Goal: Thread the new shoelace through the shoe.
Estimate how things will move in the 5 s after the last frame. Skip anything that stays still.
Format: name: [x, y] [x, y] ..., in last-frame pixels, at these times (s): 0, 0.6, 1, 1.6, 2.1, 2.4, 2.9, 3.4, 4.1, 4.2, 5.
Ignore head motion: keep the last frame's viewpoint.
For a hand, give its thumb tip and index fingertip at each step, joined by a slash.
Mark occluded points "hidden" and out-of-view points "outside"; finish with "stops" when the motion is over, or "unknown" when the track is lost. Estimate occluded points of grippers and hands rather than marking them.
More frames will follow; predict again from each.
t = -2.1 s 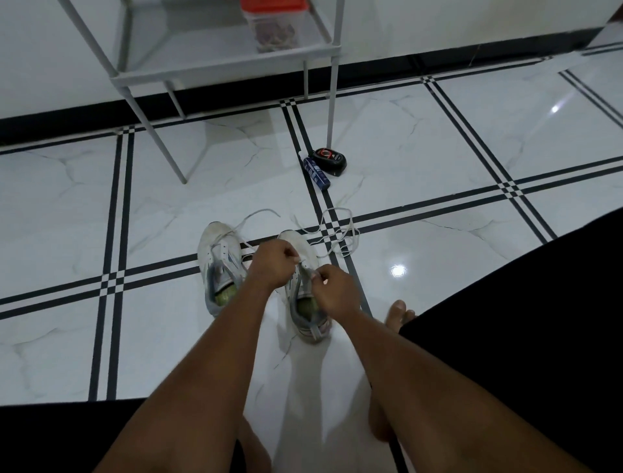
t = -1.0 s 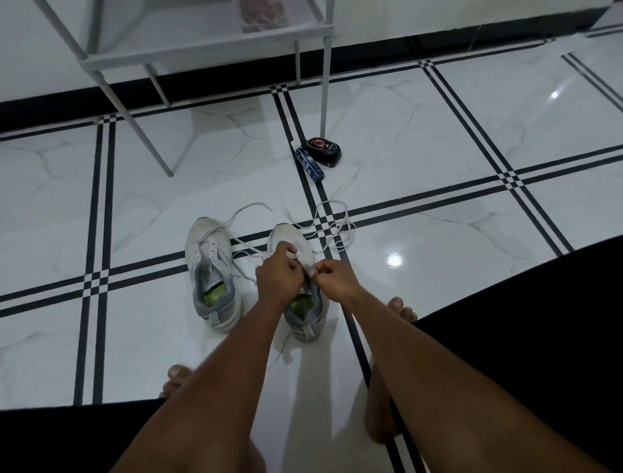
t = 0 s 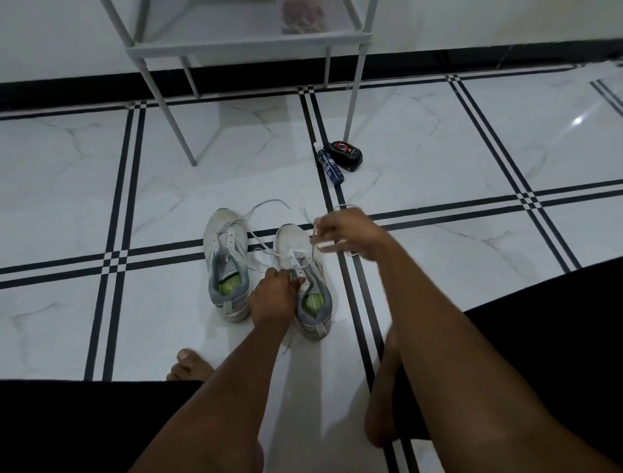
white shoelace: [312, 250] [307, 263] [321, 254] [321, 253] [317, 231] [314, 226] [327, 231] [318, 249] [292, 272] [291, 272] [288, 266]
left hand: [298, 277]/[286, 282] [299, 276]/[288, 286] [298, 278]/[286, 287] [298, 280]/[287, 284] [267, 158]/[311, 188] [293, 181]/[305, 191] [313, 241]/[305, 247] [301, 291]/[293, 284] [280, 287]/[288, 283] [283, 284]/[290, 283] [276, 261]/[269, 266]
right hand: [319, 226]/[316, 230] [314, 265]/[320, 278] [332, 236]/[337, 261] [326, 214]/[326, 225] [309, 172]/[305, 195] [333, 206]/[339, 226] [352, 181]/[343, 184] [328, 234]/[321, 239] [299, 279]/[305, 281] [299, 279]/[305, 283] [283, 306]/[315, 285]

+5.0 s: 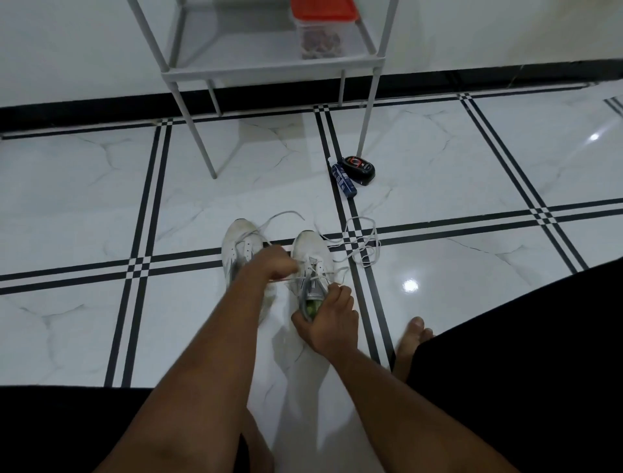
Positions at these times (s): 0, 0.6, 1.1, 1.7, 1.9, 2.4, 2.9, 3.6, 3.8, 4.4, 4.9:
white shoelace: [303, 274] [304, 265] [299, 264] [298, 267] [300, 266] [300, 275] [303, 272] [324, 276] [324, 278] [319, 269] [324, 258]
left hand: [291, 269]/[284, 274] [290, 256]/[294, 261] [286, 259]/[294, 255] [278, 261]/[285, 264] [287, 253]/[284, 265] [295, 268]/[296, 286] [297, 263]/[305, 269] [318, 277]/[318, 280] [317, 280]/[317, 282] [312, 271]/[302, 274] [309, 290]/[294, 289]
right hand: [296, 313]/[328, 294] [299, 309]/[327, 295] [300, 310]/[326, 296] [319, 297]/[329, 291] [321, 294]/[329, 290] [321, 294]/[329, 289] [323, 290]/[327, 287] [334, 292]/[332, 300] [334, 291]/[332, 300] [325, 271]/[322, 282] [338, 234]/[334, 238]

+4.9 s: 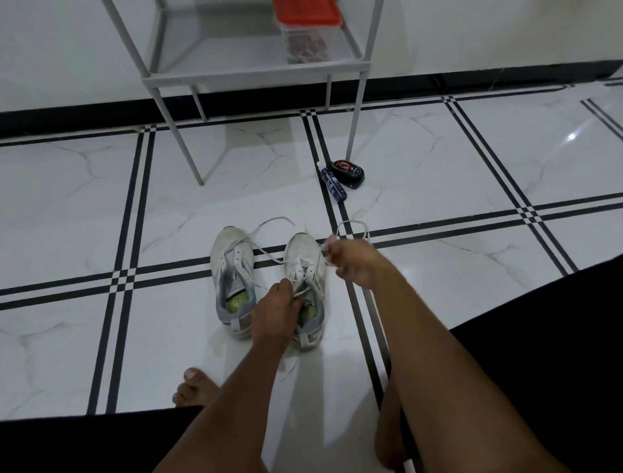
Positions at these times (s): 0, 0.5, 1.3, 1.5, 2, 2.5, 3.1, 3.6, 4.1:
white shoelace: [316, 265] [306, 275] [310, 276] [301, 273] [298, 272] [311, 230] [287, 249] [303, 257] [313, 249]
left hand: [302, 298]/[287, 298] [297, 294]/[292, 300] [302, 292]/[291, 302] [295, 280]/[290, 297] [295, 271]/[277, 264] [291, 189]/[308, 208] [217, 240]/[191, 247] [290, 237]/[291, 251] [312, 248]/[315, 248]
right hand: [330, 240]/[326, 245] [307, 279]/[315, 286] [326, 283]/[324, 283] [324, 273]/[337, 265] [315, 285]/[315, 290] [324, 217]/[295, 229] [321, 249]/[320, 251] [315, 247]/[319, 253] [314, 244]/[319, 251]

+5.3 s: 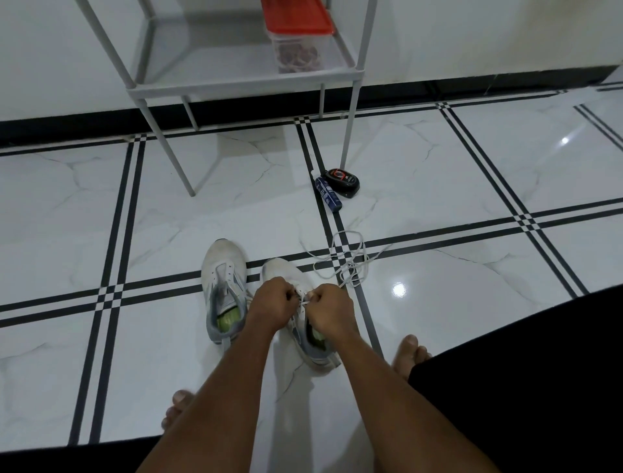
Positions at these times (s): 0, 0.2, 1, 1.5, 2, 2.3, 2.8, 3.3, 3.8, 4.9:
white shoelace: [303, 300] [303, 300] [304, 302] [307, 296] [297, 296] [306, 286] [309, 287] [307, 284] [339, 239] [305, 292]
left hand: [292, 297]/[287, 306] [290, 295]/[288, 306] [294, 295]/[303, 288] [293, 301]/[293, 294] [286, 305]/[289, 303] [287, 306]/[288, 302] [287, 304]/[288, 303] stops
right hand: [313, 300]/[314, 310] [317, 301]/[315, 307] [314, 303]/[309, 304] [315, 288]/[313, 292] [308, 294]/[313, 306] [315, 269]/[311, 282] [306, 276]/[318, 299] [305, 276]/[316, 295] [360, 203]/[352, 205] [308, 290]/[305, 290]

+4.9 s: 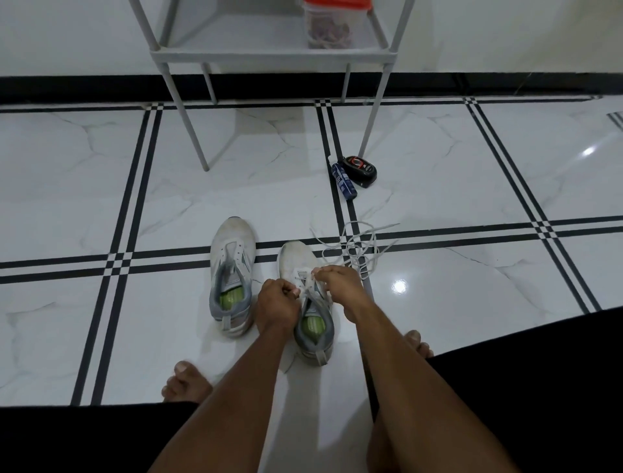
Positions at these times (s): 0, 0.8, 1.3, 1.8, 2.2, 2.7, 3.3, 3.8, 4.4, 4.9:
white sneaker with green insole: [308, 302] [309, 318] [309, 318] [310, 309] [310, 309] [311, 309] [311, 311] [312, 311] [313, 311] [319, 313]
white shoelace: [313, 278] [330, 252] [332, 254] [327, 276] [307, 288] [308, 292] [308, 292] [314, 294] [316, 299] [312, 291]
left hand: [293, 291]/[294, 291] [275, 187]/[313, 194] [334, 232]/[339, 233] [307, 314]/[296, 308] [297, 308]/[296, 302] [311, 303]/[298, 304] [304, 294]/[294, 302] [319, 300]/[299, 303] [315, 301]/[302, 304] [312, 303]/[304, 306]
right hand: [317, 276]/[313, 275] [330, 197]/[324, 211] [344, 199]/[333, 223] [333, 252]/[332, 259] [312, 288]/[310, 293] [317, 294]/[314, 297] [322, 306]/[315, 305] [323, 308]/[316, 310] [333, 304]/[329, 307] [319, 286]/[317, 289]

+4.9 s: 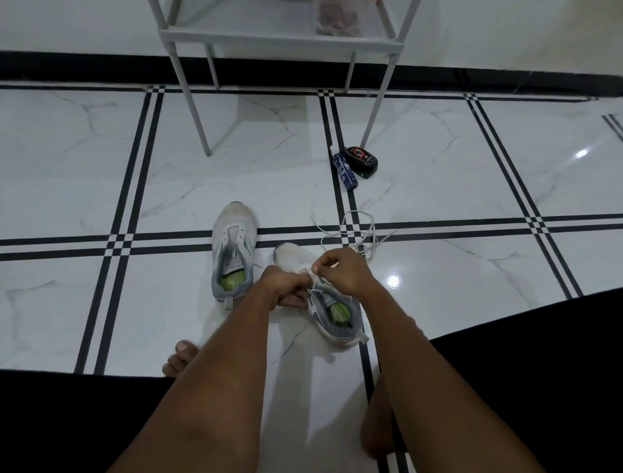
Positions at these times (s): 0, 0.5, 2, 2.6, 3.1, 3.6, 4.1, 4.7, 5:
white sneaker with green insole: [320, 295] [320, 296] [317, 303] [313, 303] [315, 308] [312, 306] stops
white shoelace: [312, 275] [311, 283] [310, 288] [309, 288] [315, 291] [311, 289] [317, 287] [313, 285] [312, 284]
left hand: [312, 287]/[304, 291] [312, 287]/[308, 293] [307, 305]/[303, 297] [300, 294]/[304, 290] [305, 297]/[308, 294] [302, 294]/[304, 291] [315, 305]/[310, 295] [305, 296]/[303, 291] [302, 291]/[306, 292]
right hand: [319, 271]/[317, 273] [321, 286]/[319, 290] [317, 294]/[314, 295] [315, 290]/[316, 295] [324, 296]/[326, 302] [321, 297]/[322, 302] [325, 294]/[323, 300] [325, 289]/[325, 294] [323, 295]/[319, 297]

